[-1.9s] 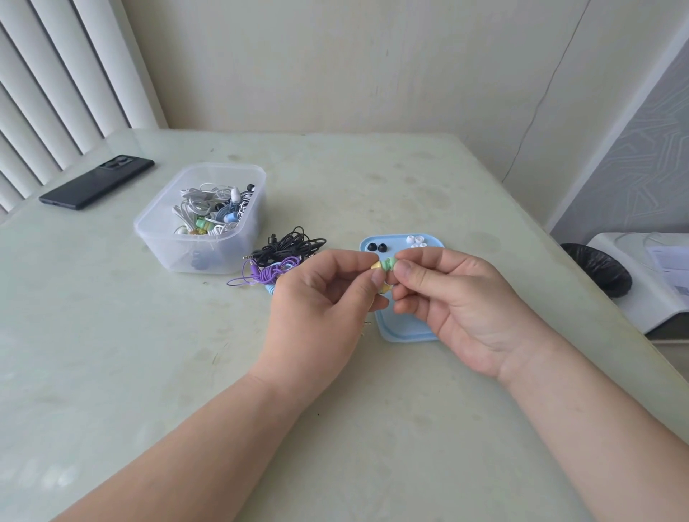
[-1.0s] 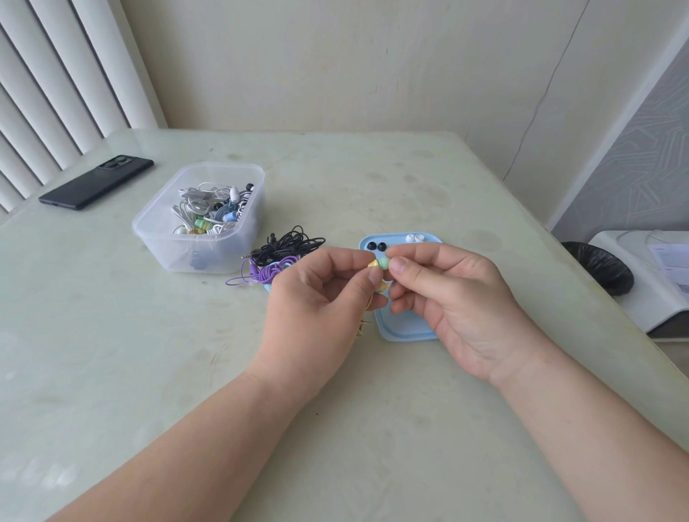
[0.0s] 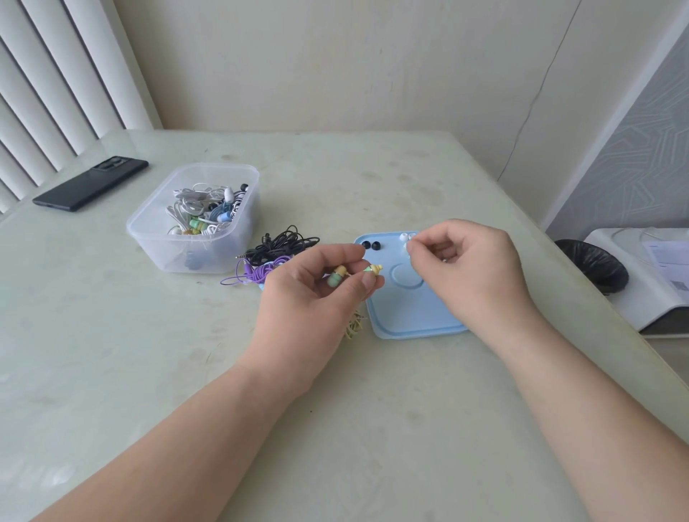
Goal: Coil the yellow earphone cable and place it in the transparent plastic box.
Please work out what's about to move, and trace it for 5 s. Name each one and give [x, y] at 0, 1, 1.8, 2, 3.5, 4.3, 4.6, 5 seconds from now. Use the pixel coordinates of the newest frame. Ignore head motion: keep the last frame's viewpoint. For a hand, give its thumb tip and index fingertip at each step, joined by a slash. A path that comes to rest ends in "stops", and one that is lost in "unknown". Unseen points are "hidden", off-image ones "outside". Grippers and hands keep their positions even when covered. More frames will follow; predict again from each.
yellow earphones: [354, 314] [360, 317] [360, 317] [360, 317] [361, 319] [364, 318] [364, 318] [351, 292]
left hand: [367, 278]/[365, 258] [368, 278]/[369, 271] [365, 275]/[364, 272] [364, 275]/[363, 272] [368, 277]/[366, 276] [372, 282]/[374, 276] [371, 281]/[371, 276] [348, 243]/[349, 232]
right hand: [418, 247]/[416, 251] [390, 262]/[380, 265] [386, 263]/[378, 261] [382, 265]/[378, 260] [387, 267]/[384, 267] [389, 271]/[379, 272] [386, 276]/[380, 257] [356, 314]/[350, 283]

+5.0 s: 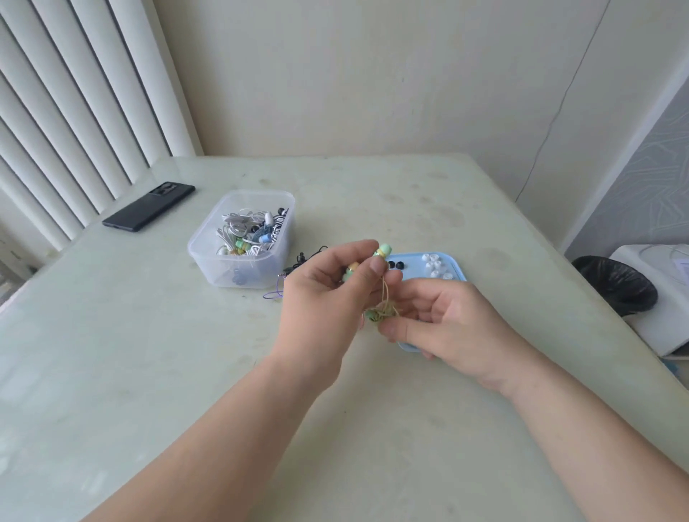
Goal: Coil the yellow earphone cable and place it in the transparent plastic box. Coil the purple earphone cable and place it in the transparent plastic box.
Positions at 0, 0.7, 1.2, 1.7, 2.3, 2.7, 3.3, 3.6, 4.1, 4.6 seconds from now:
yellow earphones: [379, 306] [352, 237] [254, 236] [248, 239] [239, 243] [234, 246] stops
purple earphones: [305, 287] [305, 287] [305, 287] [307, 278] [292, 174] [351, 276] [393, 305] [385, 322] [384, 323] [385, 345]
left hand: [378, 264]/[379, 254] [347, 228]/[348, 221] [225, 231]/[246, 234] [296, 256]/[300, 256] [288, 174]/[301, 154] [350, 266]/[384, 249] [385, 271]/[391, 282] [383, 285]/[392, 276] [386, 287]/[387, 274] [399, 304]/[401, 301]
right hand: [384, 325]/[379, 298] [355, 222]/[354, 231] [301, 200]/[297, 203] [356, 245]/[349, 245] [357, 273]/[343, 255] [388, 278]/[371, 251] [419, 268]/[415, 288] [414, 283]/[400, 291] [416, 296]/[408, 286] [478, 268]/[475, 266]

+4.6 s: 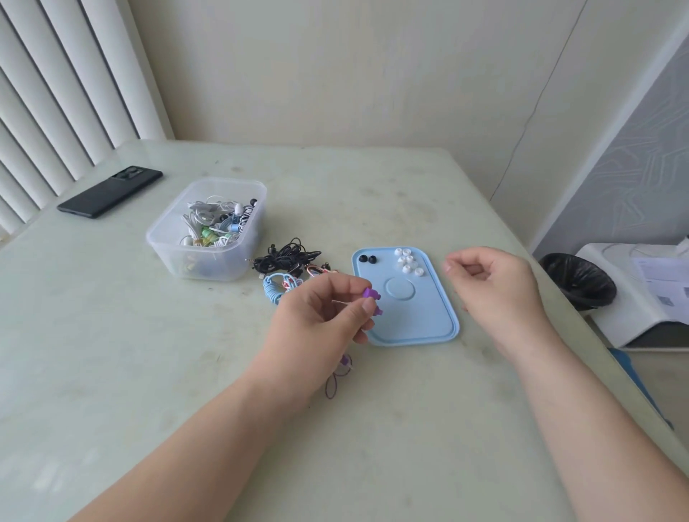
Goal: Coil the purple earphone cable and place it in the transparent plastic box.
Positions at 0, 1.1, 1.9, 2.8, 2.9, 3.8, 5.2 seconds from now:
purple earphones: [350, 342] [350, 333] [356, 322] [363, 315] [364, 316] [366, 313] [356, 331]
left hand: [368, 300]/[370, 297] [364, 295]/[362, 283] [364, 291]/[362, 287] [365, 294]/[361, 292] [365, 292]/[361, 291] [364, 292]/[358, 294] [355, 294]/[367, 281]
right hand: [448, 265]/[445, 264] [388, 284]/[383, 281] [382, 287]/[373, 293] [381, 284]/[370, 293] [378, 286]/[372, 293] [378, 287]/[372, 289] [376, 288]/[382, 266]

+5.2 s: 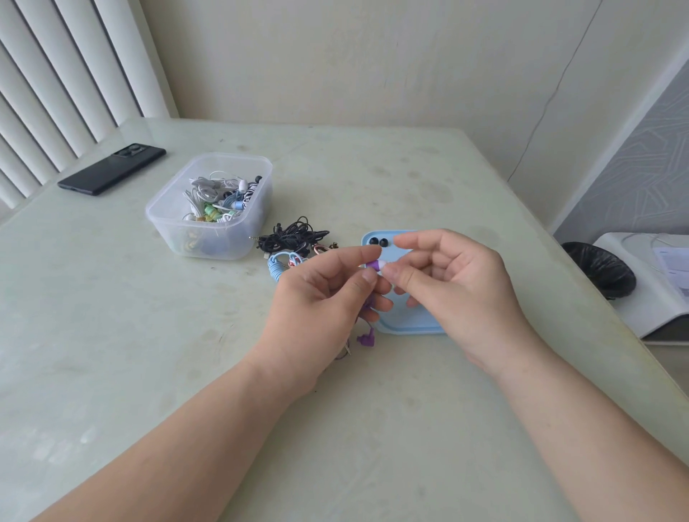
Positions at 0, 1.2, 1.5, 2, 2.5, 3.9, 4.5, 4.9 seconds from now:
purple earphones: [366, 312] [324, 341] [330, 327] [330, 314] [327, 332] [349, 314] stops
left hand: [365, 274]/[379, 259] [348, 327]/[355, 308] [347, 335]/[366, 325] [344, 319]/[360, 317] [344, 340]/[361, 353] [357, 271]/[360, 265] [363, 274]/[361, 271] [360, 274]/[358, 273]
right hand: [389, 267]/[395, 244] [390, 260]/[390, 252] [392, 268]/[386, 256] [389, 265]/[385, 261] [380, 269]/[377, 271] stops

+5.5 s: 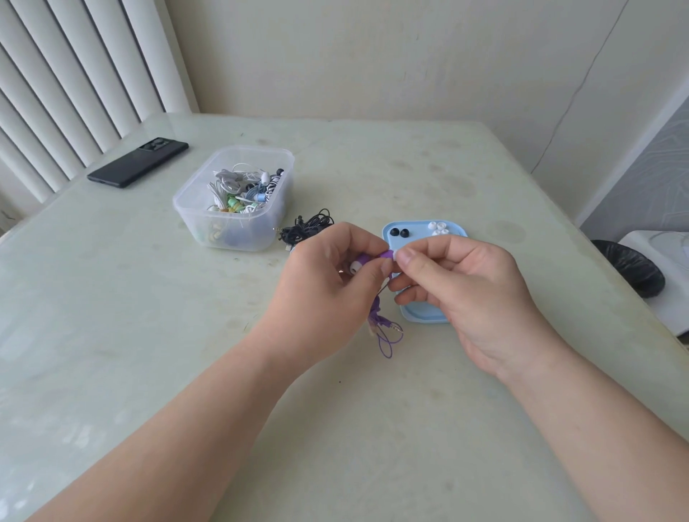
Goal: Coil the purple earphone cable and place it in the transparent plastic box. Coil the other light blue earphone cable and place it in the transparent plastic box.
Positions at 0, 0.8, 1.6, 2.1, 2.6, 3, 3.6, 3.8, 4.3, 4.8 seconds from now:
purple earphones: [376, 309] [378, 309] [381, 309] [386, 262] [380, 247] [246, 149] [263, 181] [257, 185] [242, 196] [242, 196]
light blue earphones: [309, 256] [309, 256] [309, 256] [309, 256] [309, 256] [309, 256] [309, 256] [309, 256] [332, 251] [337, 222]
left hand: [384, 266]/[382, 263] [382, 265]/[388, 267] [384, 264]/[393, 264] [355, 237]/[358, 230] [386, 260]/[379, 240] [249, 153]/[241, 139] [253, 186]/[248, 206] [283, 171]/[287, 178] [306, 249]/[317, 240] [332, 181]/[355, 164]
right hand: [404, 258]/[399, 259] [409, 262]/[401, 246] [415, 261]/[400, 262] [391, 273]/[397, 255] [397, 219]/[399, 249] [346, 133]/[326, 184] [361, 148]/[341, 188] [368, 178]/[358, 207] [383, 227]/[376, 240] [372, 213]/[370, 182]

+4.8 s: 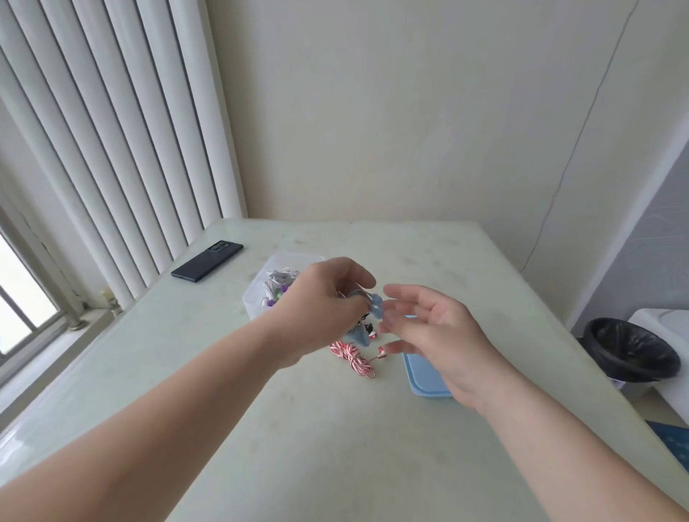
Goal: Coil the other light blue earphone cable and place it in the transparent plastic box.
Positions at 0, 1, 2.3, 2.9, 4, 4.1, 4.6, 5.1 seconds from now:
light blue earphones: [363, 322] [411, 372] [402, 397] [402, 388] stops
left hand: [359, 296]/[374, 286] [401, 330]/[406, 324] [409, 339]/[410, 342] [403, 337]/[405, 341] [408, 338]/[409, 337] stops
right hand: [386, 316]/[384, 294] [420, 341]/[412, 329] [479, 322]/[474, 321] [454, 325]/[453, 333] [424, 339]/[418, 341] [423, 339]/[417, 341] stops

